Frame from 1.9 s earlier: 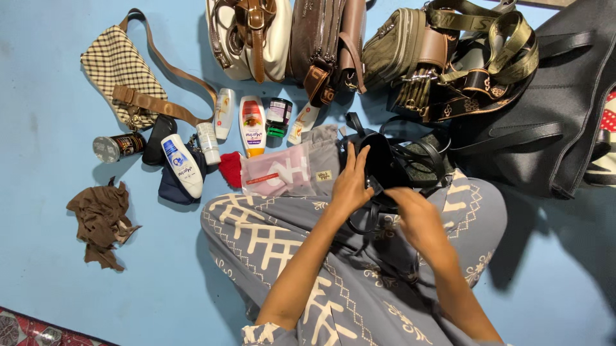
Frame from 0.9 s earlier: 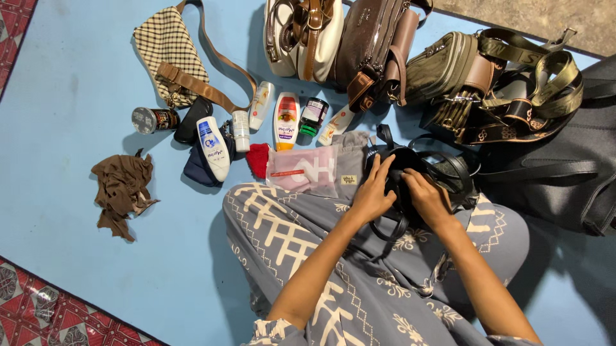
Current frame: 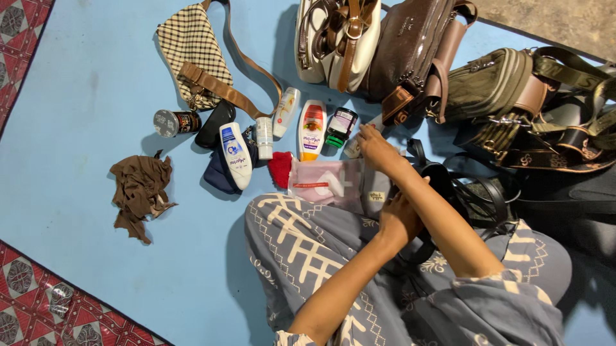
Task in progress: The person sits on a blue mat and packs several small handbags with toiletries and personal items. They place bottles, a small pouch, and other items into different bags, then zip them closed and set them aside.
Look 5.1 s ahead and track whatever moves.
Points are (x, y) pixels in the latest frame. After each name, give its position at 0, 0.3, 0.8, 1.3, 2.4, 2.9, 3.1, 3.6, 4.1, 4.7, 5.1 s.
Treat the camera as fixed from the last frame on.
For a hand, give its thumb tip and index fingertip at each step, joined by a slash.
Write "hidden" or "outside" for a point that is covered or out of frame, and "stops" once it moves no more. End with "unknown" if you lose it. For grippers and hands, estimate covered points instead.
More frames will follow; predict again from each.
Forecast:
small black handbag: (435, 197) (433, 195) (430, 193) (433, 205) (427, 209) (434, 205) (429, 211) (426, 204) (423, 196) (428, 199) (446, 217)
white lotion bottle with gold markings: (358, 142) (354, 144) (360, 141) (433, 198) hidden hidden hidden hidden hidden hidden hidden
slim white lotion bottle: (285, 111) (285, 111) (285, 111) (285, 111) (285, 111) (285, 111) (285, 111) (285, 111) (281, 110) (307, 125) (476, 184)
left hand: (426, 211)/(424, 179) (422, 209)/(427, 181) (424, 212)/(420, 187) (426, 219)/(403, 180) (424, 226)/(411, 180) (411, 216)/(401, 179) (387, 189)/(380, 169) (317, 162)/(315, 153) (286, 136)/(267, 123) (310, 143)/(302, 140) (445, 224)/(433, 195)
right hand: (365, 144)/(357, 133) (373, 144)/(359, 126) (375, 144)/(368, 128) (437, 217)/(449, 192) (443, 231)/(435, 217) (446, 226)/(446, 217) (444, 220)/(445, 212) (429, 206)/(429, 197) (424, 204)/(426, 195) (424, 211)/(425, 203) (468, 218)/(472, 193)

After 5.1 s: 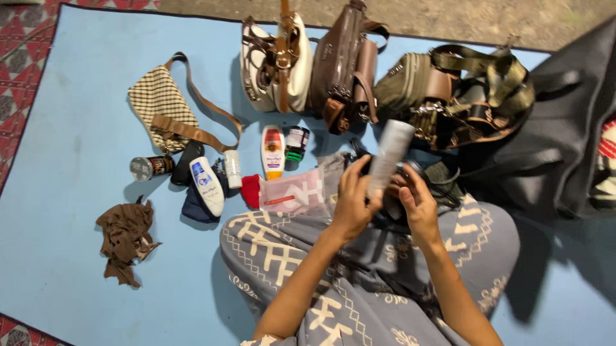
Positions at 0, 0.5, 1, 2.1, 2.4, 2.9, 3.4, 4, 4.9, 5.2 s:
small black handbag: (385, 192) (379, 196) (382, 193) (373, 191) (371, 191) (376, 186) (374, 185) (386, 200) (377, 188) (373, 188)
slim white lotion bottle: (389, 157) (393, 189) hidden hidden hidden hidden hidden hidden hidden hidden
small white cylindrical bottle: (232, 169) (232, 169) (232, 169) (232, 169) (237, 172) (240, 171) (272, 170) (372, 186) (401, 200) (399, 207)
left hand: (380, 196)/(372, 177) (375, 246)/(383, 207) (371, 244)/(379, 210) (294, 183)/(283, 177) (261, 193)/(241, 184) (249, 180)/(239, 178) (256, 187)/(265, 175) (341, 202)/(359, 191) (368, 220)/(365, 211) (367, 222)/(363, 215)
right hand: (400, 188)/(402, 168) (390, 200)/(402, 180) (398, 203)/(396, 191) (379, 196)/(379, 188) (379, 200)/(378, 193) (382, 201)/(381, 195) (382, 204)/(382, 197) (383, 202)/(403, 180) (399, 203)/(390, 196) (417, 195)/(384, 205)

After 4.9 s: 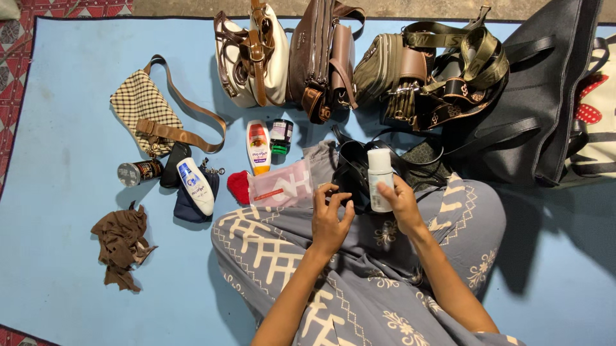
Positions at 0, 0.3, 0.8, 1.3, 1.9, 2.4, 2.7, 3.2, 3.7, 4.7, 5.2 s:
small white cylindrical bottle: (381, 180) (378, 187) (380, 197) (364, 204) (370, 213) (374, 214) (373, 215) (353, 209) (345, 198) (359, 175) hidden
left hand: (352, 204)/(348, 195) (351, 206)/(346, 199) (349, 199)/(340, 203) (348, 202)/(338, 203) (356, 202)/(361, 180) (356, 208)/(362, 190) (356, 208)/(361, 194) (364, 214)/(366, 187) (366, 207)/(360, 179) (355, 215)/(361, 192) (357, 190)/(349, 192)
right hand: (381, 184)/(373, 178) (398, 175)/(366, 187) (395, 184)/(365, 209) (394, 196)/(345, 204) (399, 213)/(352, 217) (402, 216)/(356, 220) (401, 216)/(355, 223) (356, 242)/(342, 204) (338, 229)/(365, 180) (369, 194)/(371, 170) (392, 178)/(392, 158)

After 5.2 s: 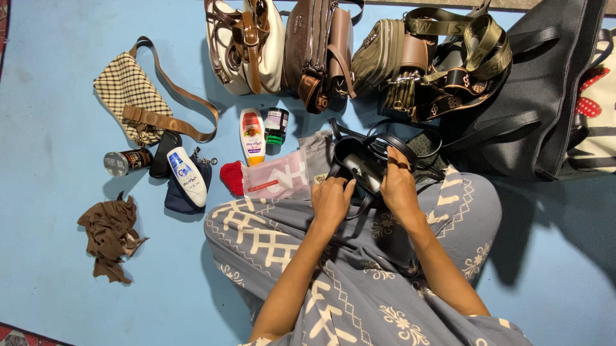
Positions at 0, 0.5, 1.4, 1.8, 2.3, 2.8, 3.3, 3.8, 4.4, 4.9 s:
small black handbag: (360, 168) (362, 171) (361, 171) (360, 170) (368, 170) (364, 173) (365, 178) (352, 181) (347, 174) (347, 177)
left hand: (354, 181)/(345, 184) (361, 177)/(355, 187) (361, 175)/(364, 182) (361, 175)/(363, 182) (363, 186)/(362, 180) (350, 196)/(351, 178) (343, 201)/(345, 198) (335, 199)/(329, 194) (360, 181)/(366, 171) (344, 186)/(348, 181)
right hand: (389, 169)/(389, 149) (381, 169)/(374, 159) (370, 172)/(370, 162) (368, 174)/(370, 166) (420, 176)/(416, 170) (363, 207)/(362, 182) (397, 184)/(398, 163) (396, 164)/(397, 154) (360, 210)/(367, 166) (371, 159)/(376, 147)

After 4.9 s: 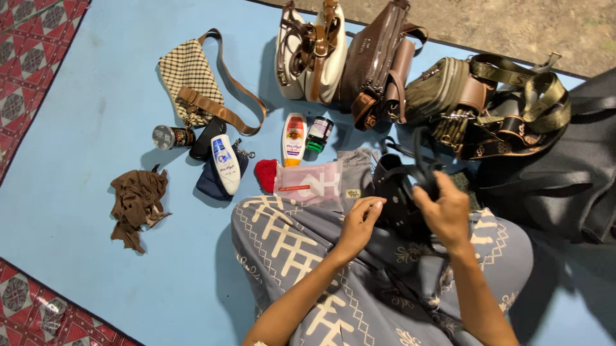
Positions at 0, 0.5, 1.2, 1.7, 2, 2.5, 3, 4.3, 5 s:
small black handbag: (399, 197) (310, 104) (231, 27) (237, 33) (234, 35) (270, 59) stops
plaid bag with brown strap: (190, 81) (190, 81) (190, 81) (190, 81) (173, 80) (173, 94) (266, 108) (354, 244) (404, 197)
left hand: (377, 207)/(381, 203) (336, 178)/(359, 178) (224, 60)/(222, 56) (254, 114)/(237, 105) (238, 105)/(237, 102) (149, 4)/(147, 2) (164, 21)/outside (347, 246)/(353, 231) (385, 222)/(399, 214)
right hand: (413, 186)/(420, 176) (338, 95)/(344, 76) (235, 24)/(247, 10) (246, 7)/(253, 4) outside (297, 75)/(294, 53) (280, 154)/(288, 109) (405, 232)/(383, 232) (411, 269)/(405, 260)

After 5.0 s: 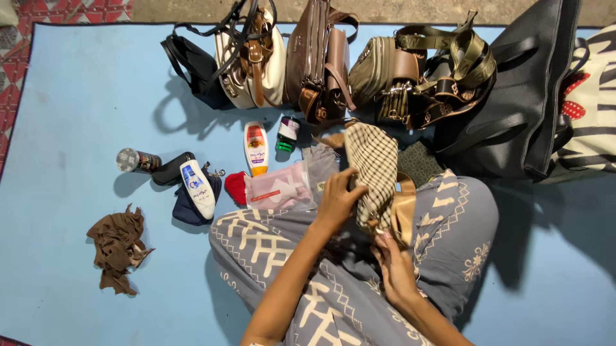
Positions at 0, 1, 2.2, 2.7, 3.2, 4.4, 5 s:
plaid bag with brown strap: (372, 173) (373, 167) (380, 180) (383, 184) (378, 182) (376, 168) (367, 157)
left hand: (355, 200)/(365, 189) (375, 217)/(367, 200) (387, 243)/(388, 210) (378, 254)/(387, 220) (383, 214)/(379, 199) (348, 186)/(355, 173) (347, 185)/(349, 165)
right hand: (391, 239)/(385, 233) (385, 223)/(384, 207) (399, 201)/(407, 198) (424, 145)/(425, 148) (422, 146)/(421, 147) (406, 175)/(409, 156) (406, 163)/(388, 144)

